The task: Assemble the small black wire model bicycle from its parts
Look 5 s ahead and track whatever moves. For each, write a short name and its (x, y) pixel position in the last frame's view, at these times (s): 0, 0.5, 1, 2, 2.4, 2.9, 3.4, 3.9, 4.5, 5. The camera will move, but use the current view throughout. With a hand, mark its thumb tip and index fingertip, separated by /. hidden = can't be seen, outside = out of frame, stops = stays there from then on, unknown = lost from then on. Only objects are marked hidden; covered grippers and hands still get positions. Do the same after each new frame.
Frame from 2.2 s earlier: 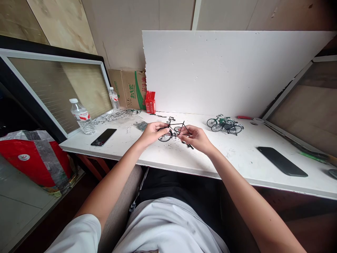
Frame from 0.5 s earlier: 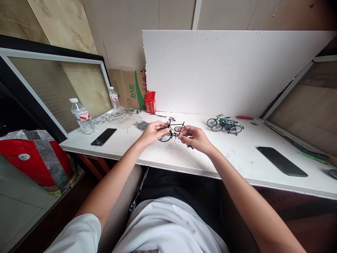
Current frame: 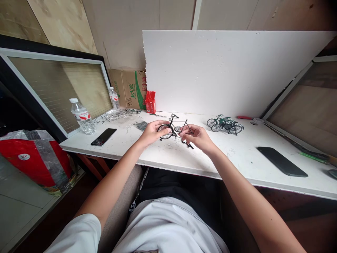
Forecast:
partly assembled black model bicycle frame with front wheel: (172, 128) (176, 123) (173, 125) (159, 119) (153, 125) stops
left hand: (172, 130)/(170, 123) (173, 127)/(173, 127) (174, 129)/(172, 128) (162, 120)/(162, 119) (156, 125)/(154, 125) (155, 127)/(153, 127) (156, 128)/(154, 128) stops
right hand: (181, 135)/(181, 133) (182, 132)/(183, 128) (180, 133)/(181, 130) (186, 130)/(187, 127) (190, 135)/(188, 133) (191, 140)/(186, 131) (190, 142)/(185, 132) (191, 142)/(184, 142) (192, 142)/(185, 141) (192, 142)/(185, 139)

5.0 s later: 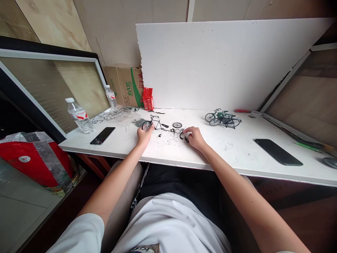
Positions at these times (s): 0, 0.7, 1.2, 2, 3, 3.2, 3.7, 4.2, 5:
partly assembled black model bicycle frame with front wheel: (152, 124) (152, 124) (152, 124) (153, 124) (159, 127) (162, 128) (168, 132) stops
left hand: (154, 125)/(153, 126) (153, 125)/(152, 126) (153, 125)/(152, 126) (154, 125)/(153, 126) (161, 126)/(160, 128) (167, 130)/(165, 129) (173, 135)/(169, 134) stops
right hand: (190, 137)/(183, 134) (192, 136)/(190, 124) (192, 135)/(189, 129) (184, 144)/(186, 140) (185, 127)/(186, 129) (186, 127)/(186, 126) (183, 129)/(183, 128) (180, 132)/(180, 129) (179, 133)/(180, 129)

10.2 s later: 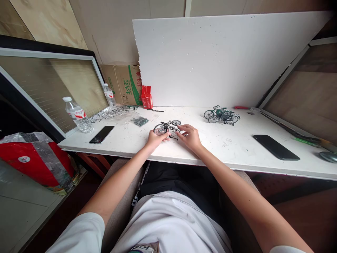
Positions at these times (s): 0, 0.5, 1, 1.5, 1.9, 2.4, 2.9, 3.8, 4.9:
left hand: (172, 133)/(168, 132) (172, 133)/(169, 132) (172, 133)/(169, 132) (172, 133)/(169, 132) (172, 133)/(168, 133) (171, 133)/(169, 132) (171, 132)/(168, 133) (165, 128)/(165, 128) (172, 133)/(170, 132)

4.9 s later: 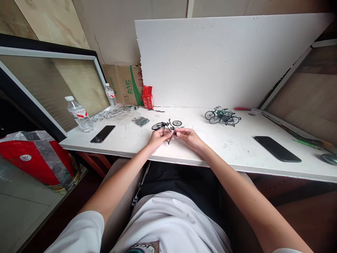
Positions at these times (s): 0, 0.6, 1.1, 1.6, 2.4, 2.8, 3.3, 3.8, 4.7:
partly assembled black model bicycle frame with front wheel: (165, 129) (165, 130) (166, 129) (165, 129) (167, 129) (167, 129) (167, 129) (167, 130) (170, 124)
left hand: (174, 133)/(171, 132) (175, 132)/(172, 134) (175, 133)/(172, 135) (175, 134)/(172, 136) (177, 136)/(173, 138) (178, 135)/(174, 138) (178, 136)/(173, 138) (179, 136)/(174, 139) (179, 134)/(176, 136)
right hand: (177, 134)/(175, 131) (178, 134)/(176, 134) (177, 135)/(178, 137) (178, 136)/(175, 134) (178, 136)/(177, 136) (178, 140)/(178, 135) (177, 142)/(179, 136) (177, 143)/(178, 132) (181, 129)/(178, 126)

